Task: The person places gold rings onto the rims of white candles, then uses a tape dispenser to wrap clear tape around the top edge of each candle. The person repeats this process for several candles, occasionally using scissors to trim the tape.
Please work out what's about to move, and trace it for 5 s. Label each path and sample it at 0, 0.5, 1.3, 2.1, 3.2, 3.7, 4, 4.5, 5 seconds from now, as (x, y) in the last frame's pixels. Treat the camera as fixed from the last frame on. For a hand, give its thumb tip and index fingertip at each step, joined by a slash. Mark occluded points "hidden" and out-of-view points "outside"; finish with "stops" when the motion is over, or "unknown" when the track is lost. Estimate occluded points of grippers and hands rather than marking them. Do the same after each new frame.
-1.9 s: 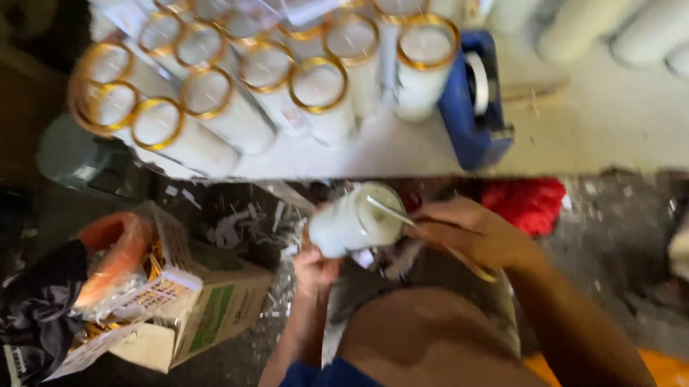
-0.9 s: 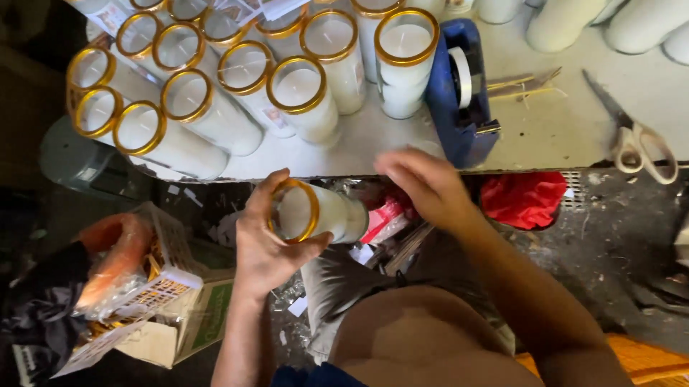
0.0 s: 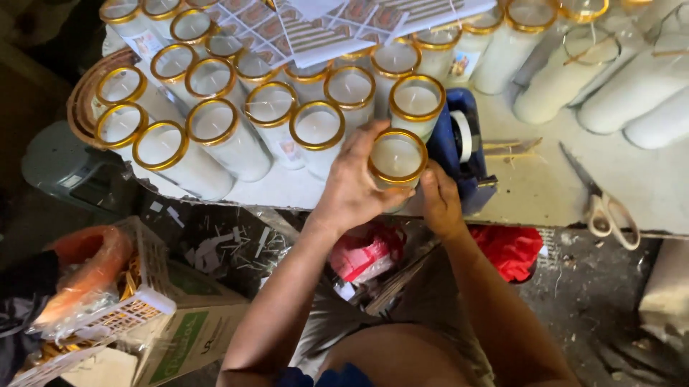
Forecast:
white glass candle with gold rim: (396, 163) (399, 159) (408, 162) (404, 158) (385, 154) (384, 148) (377, 145) (399, 119) (406, 117)
white glass candle without gold rim: (562, 77) (562, 77) (562, 77) (562, 77) (562, 77) (562, 77) (562, 77) (564, 84) (605, 84)
thin wooden wick stick: (587, 49) (587, 49) (587, 49) (587, 49) (587, 49) (587, 49) (587, 49) (594, 68) (521, 107)
left hand: (409, 191)/(387, 123) (414, 193)/(384, 126) (430, 193)/(384, 122) (423, 193)/(359, 139) (386, 200)/(355, 172) (382, 193)/(364, 193) (374, 184)/(363, 191) (397, 162)/(388, 170) (402, 168)/(398, 171)
right hand: (430, 168)/(414, 156) (417, 177)/(434, 134) (439, 138)/(433, 140) (490, 143)/(490, 123) (404, 191)/(416, 163) (401, 196)/(416, 168) (543, 113)/(584, 87) (573, 95)/(606, 85) (645, 114)/(651, 97)

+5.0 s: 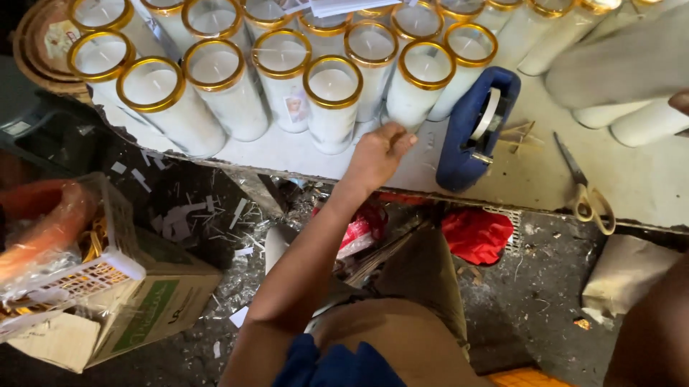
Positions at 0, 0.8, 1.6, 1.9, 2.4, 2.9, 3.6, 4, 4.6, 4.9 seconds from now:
white glass candle without gold rim: (619, 67) (408, 137) stops
scissors with cream handles: (584, 187) (584, 187) (588, 192) (534, 200) (473, 160) (476, 149) hidden hidden (569, 174) (569, 174)
thin wooden wick stick: (535, 83) (418, 134) (423, 126) (421, 124) (419, 121) (421, 113) hidden hidden hidden hidden
left hand: (411, 136)/(404, 140) (409, 178)/(386, 118) (404, 182)/(380, 116) (407, 182)/(382, 126) (405, 182)/(381, 125) (405, 177)/(379, 125) (405, 178)/(382, 123) stops
right hand: (646, 102)/(652, 87) (499, 155)/(510, 126) (591, 216)/(599, 193) (554, 235)/(547, 194) (495, 196)/(476, 158) (498, 180)/(481, 148) unknown

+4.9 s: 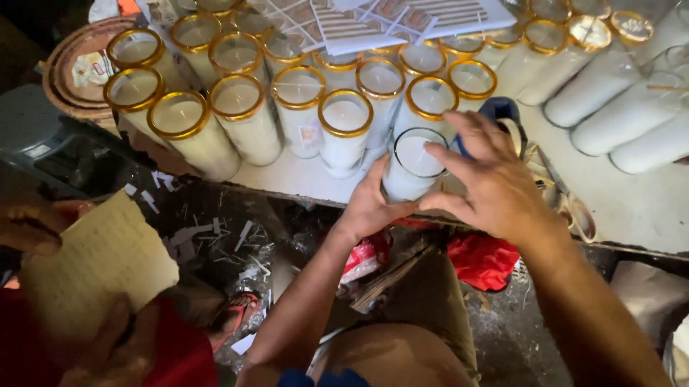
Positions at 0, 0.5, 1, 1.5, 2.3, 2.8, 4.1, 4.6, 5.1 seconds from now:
left hand: (418, 207)/(395, 150) (419, 207)/(396, 150) (419, 206)/(399, 148) (420, 207)/(406, 150) (420, 213)/(394, 151) (435, 210)/(404, 152) (427, 195)/(413, 148) (418, 197)/(406, 159) (415, 196)/(406, 164)
right hand: (423, 206)/(432, 147) (435, 191)/(447, 174) (452, 157)/(465, 158) (430, 185)/(424, 162) (464, 165)/(466, 151) (437, 189)/(440, 175) (441, 162)/(443, 157) (445, 163)/(443, 146) (453, 154)/(458, 138)

